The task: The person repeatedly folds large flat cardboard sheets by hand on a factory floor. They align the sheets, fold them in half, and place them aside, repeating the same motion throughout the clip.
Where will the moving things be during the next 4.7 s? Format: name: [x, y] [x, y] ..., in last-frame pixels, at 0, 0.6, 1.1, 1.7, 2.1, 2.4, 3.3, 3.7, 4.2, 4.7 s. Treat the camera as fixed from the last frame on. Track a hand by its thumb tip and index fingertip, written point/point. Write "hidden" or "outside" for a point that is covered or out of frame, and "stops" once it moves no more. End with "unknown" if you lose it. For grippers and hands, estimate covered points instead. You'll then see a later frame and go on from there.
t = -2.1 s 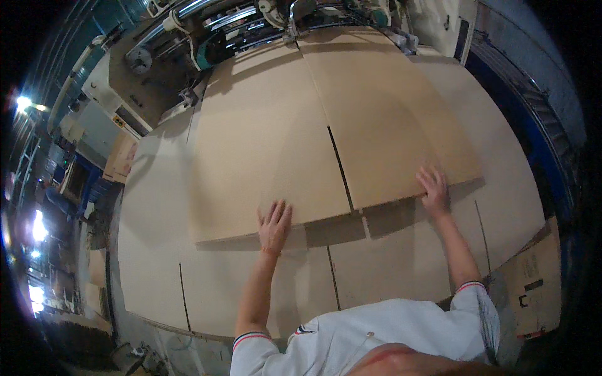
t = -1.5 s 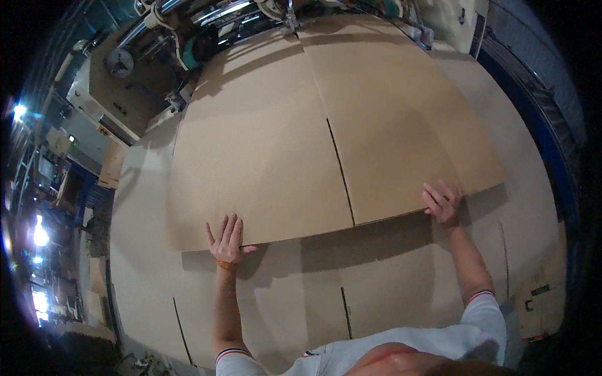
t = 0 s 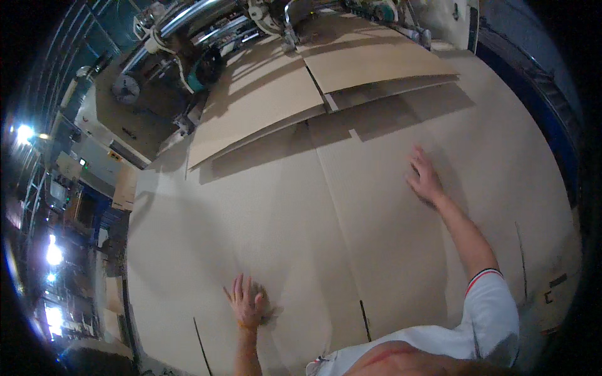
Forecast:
large slotted cardboard sheet: [334, 197] [334, 197] [316, 244] [263, 261] [239, 326] [338, 326] [355, 293] [355, 290] [359, 317] [366, 360]
left hand: [259, 294]/[249, 278] [203, 351]/[194, 355] [196, 344]/[198, 350] [163, 346]/[167, 341] outside/[185, 370] outside outside outside/[131, 372] [89, 348]/[85, 340] outside
right hand: [409, 176]/[409, 155] [450, 303]/[455, 292] [485, 289]/[494, 284] [490, 272]/[489, 262] [482, 270]/[476, 258] [455, 263]/[442, 249] [337, 199]/[320, 202] [493, 285]/[506, 282] [511, 287]/[507, 285] [531, 289]/[527, 281]

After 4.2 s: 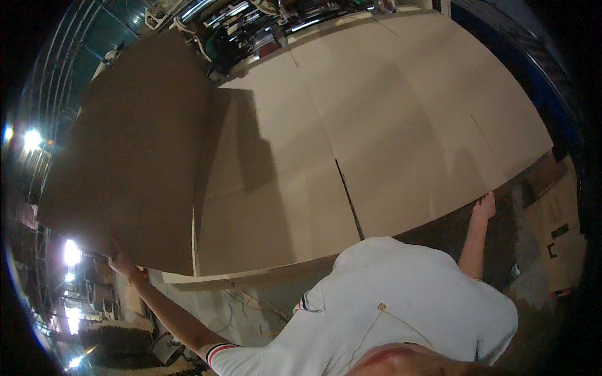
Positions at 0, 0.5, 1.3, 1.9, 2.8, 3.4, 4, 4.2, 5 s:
large slotted cardboard sheet: [322, 127] [320, 132] [320, 139] [312, 121] [318, 119] [330, 100] [336, 102] [335, 97] [328, 86]
left hand: [116, 240]/[113, 238] [137, 250]/[135, 247] [117, 303]/[111, 294] [173, 221]/[171, 219] [202, 211]/[196, 204] [306, 202]/[309, 185] [316, 202]/[321, 188] [311, 187]/[315, 174] [298, 181]/[285, 165]
right hand: [490, 186]/[487, 188] [507, 180]/[502, 175] [506, 201]/[505, 196] [492, 208]/[483, 209] [510, 126]/[509, 126] [445, 158]/[432, 139] [432, 166]/[420, 155] [430, 142]/[421, 136] [407, 139]/[410, 120]

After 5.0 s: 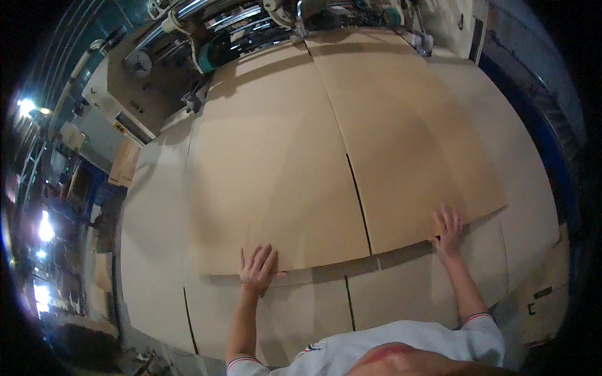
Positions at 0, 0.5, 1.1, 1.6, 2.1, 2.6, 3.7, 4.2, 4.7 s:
large slotted cardboard sheet: [339, 132] [337, 125] [331, 107] [318, 76] [298, 44] [298, 44] [298, 44] hidden hidden
large slotted cardboard sheet: [343, 296] [343, 296] [343, 296] [343, 296] [343, 296] [343, 296] [285, 201] [299, 201] [320, 226]
left hand: [287, 271]/[273, 249] [274, 248]/[265, 233] [258, 191]/[260, 184] [253, 133]/[259, 123] [264, 148]/[258, 129] [292, 201]/[291, 184] [179, 317]/[174, 325] [147, 313]/[149, 311] [189, 350]/[185, 345]
right hand: [427, 237]/[436, 213] [424, 224]/[433, 198] [416, 176]/[424, 154] [392, 115]/[398, 99] [389, 111]/[396, 90] [396, 154]/[404, 132] [479, 258]/[491, 256] [492, 255]/[499, 253] [473, 246]/[475, 240]

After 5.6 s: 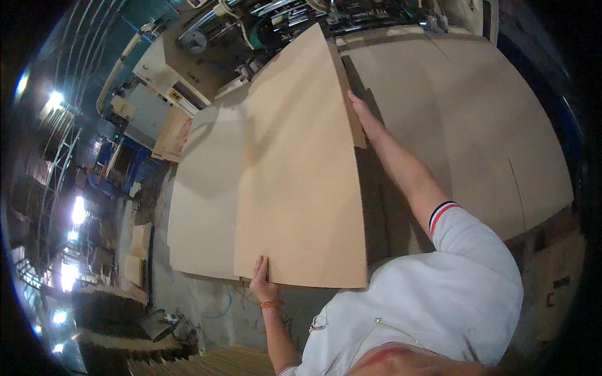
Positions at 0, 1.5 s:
large slotted cardboard sheet: [376, 146] [389, 172]
left hand: [270, 271]/[265, 262] [178, 246]/[173, 240]
right hand: [346, 92]/[337, 101] [526, 248]/[523, 241]

